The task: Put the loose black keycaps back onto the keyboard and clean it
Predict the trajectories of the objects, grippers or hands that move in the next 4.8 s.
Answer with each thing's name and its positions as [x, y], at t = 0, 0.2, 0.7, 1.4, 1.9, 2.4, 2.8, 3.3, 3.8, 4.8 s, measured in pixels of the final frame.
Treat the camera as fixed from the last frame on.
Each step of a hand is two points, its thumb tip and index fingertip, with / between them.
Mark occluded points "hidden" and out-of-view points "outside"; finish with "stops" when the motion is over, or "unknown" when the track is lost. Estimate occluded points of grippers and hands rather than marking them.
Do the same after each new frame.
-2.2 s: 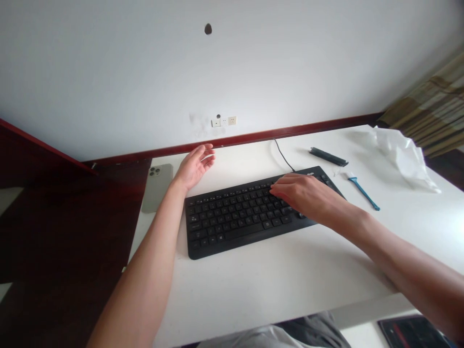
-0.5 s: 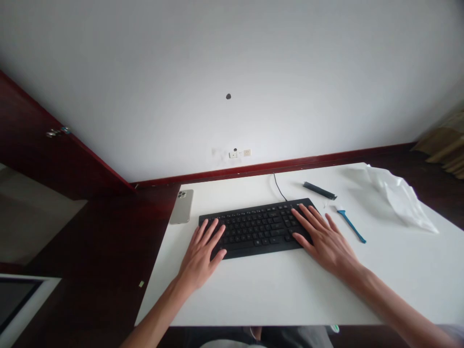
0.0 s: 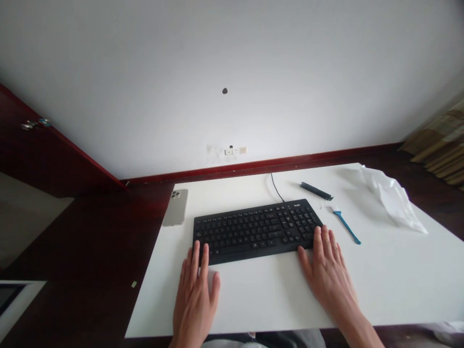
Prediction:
left hand: [214, 273]/[208, 246] [220, 267]/[208, 243] [238, 259]/[226, 232] [242, 258]/[231, 234] [234, 257]/[225, 231] [231, 254]/[220, 231] [231, 253]/[220, 233] [231, 254]/[221, 235] [231, 253]/[221, 233] [227, 249]/[221, 235]
right hand: [299, 250]/[319, 227] [282, 251]/[302, 230] [264, 252]/[275, 228] [259, 251]/[257, 236] [296, 223]/[298, 213] [260, 240]/[257, 224] [244, 236]/[240, 232] stops

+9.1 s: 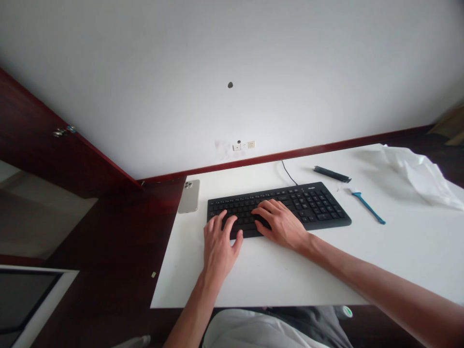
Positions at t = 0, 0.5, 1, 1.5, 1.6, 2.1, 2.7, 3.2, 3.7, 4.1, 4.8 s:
left hand: [237, 230]/[237, 219] [238, 231]/[242, 221] [237, 231]/[234, 216] [237, 230]/[234, 217] [237, 230]/[233, 217] [238, 237]/[234, 218] [232, 259]/[223, 234] [222, 247]/[220, 232] [233, 249]/[231, 232] [248, 267]/[247, 242] [209, 212]/[213, 201]
right hand: [258, 220]/[253, 214] [258, 220]/[253, 214] [257, 221]/[253, 214] [256, 224]/[250, 216] [254, 229]/[247, 221] [254, 229]/[247, 222] [254, 228]/[247, 221] [271, 202]/[268, 198] [313, 172]/[307, 171] [292, 186]/[287, 186] [299, 181]/[294, 181]

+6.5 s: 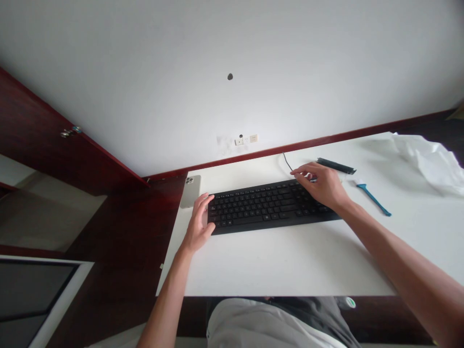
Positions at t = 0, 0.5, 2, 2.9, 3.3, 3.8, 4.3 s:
left hand: [210, 223]/[214, 198] [217, 221]/[217, 197] [259, 200]/[259, 186] stops
right hand: [296, 174]/[293, 176] [296, 174]/[292, 176] [304, 166]/[298, 169] [315, 157]/[302, 170] [314, 158]/[301, 171] [310, 159]/[298, 173] [293, 179]/[292, 189]

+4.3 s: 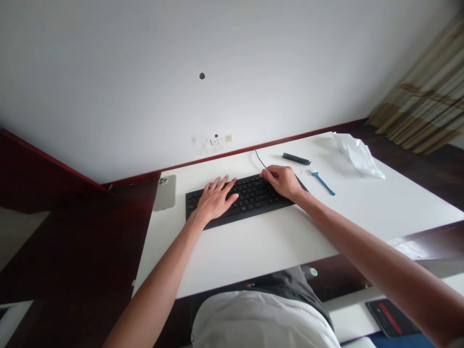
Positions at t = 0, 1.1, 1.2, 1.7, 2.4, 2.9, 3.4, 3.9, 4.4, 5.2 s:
black keycap puller pen tool: [296, 159] [296, 159] [296, 159] [296, 159] [296, 159] [307, 158] [223, 141] [209, 161] [212, 160] [197, 305]
left hand: [236, 195]/[235, 180] [236, 193]/[235, 180] [236, 193]/[235, 180] [227, 187]/[227, 181] [199, 176]/[203, 176] [198, 176]/[203, 177] [204, 180]/[206, 175] [203, 178]/[204, 180] [195, 173]/[198, 176] [185, 169]/[199, 177]
right hand: [264, 171]/[264, 181] [316, 174]/[300, 170] [314, 173]/[301, 170] [314, 170]/[309, 171] [326, 165]/[321, 162] [305, 158]/[307, 156] [209, 142]/[217, 145] [198, 149]/[201, 164] [197, 166]/[201, 167] [181, 311]/[175, 312]

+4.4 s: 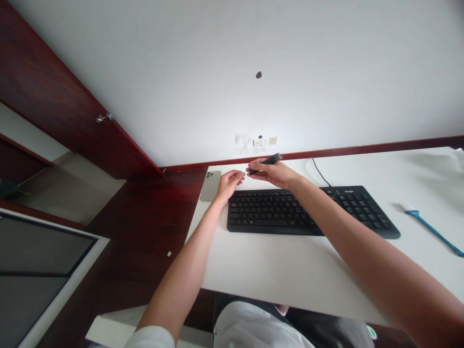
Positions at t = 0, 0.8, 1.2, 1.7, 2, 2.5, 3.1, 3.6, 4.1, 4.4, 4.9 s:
black keycap puller pen tool: [265, 163] [229, 314] [222, 317] [228, 307] [231, 300] [237, 290] [237, 286] [255, 245] [366, 184] [355, 189] [346, 186]
black wired keyboard: [307, 212] [307, 212] [307, 212] [307, 212] [307, 212] [307, 212] [307, 212] [307, 212] [320, 212] [347, 219] [346, 218]
left hand: [244, 173]/[245, 176] [234, 168]/[245, 177] [235, 168]/[246, 177] [241, 173]/[250, 182] [239, 171]/[248, 180] [240, 170]/[248, 180] [241, 170]/[250, 181] [240, 168]/[249, 178] [261, 171]/[264, 181] [274, 172]/[278, 181] [257, 184]/[256, 186]
right hand: [250, 167]/[252, 168] [219, 306]/[215, 304] [211, 313]/[215, 311] unknown

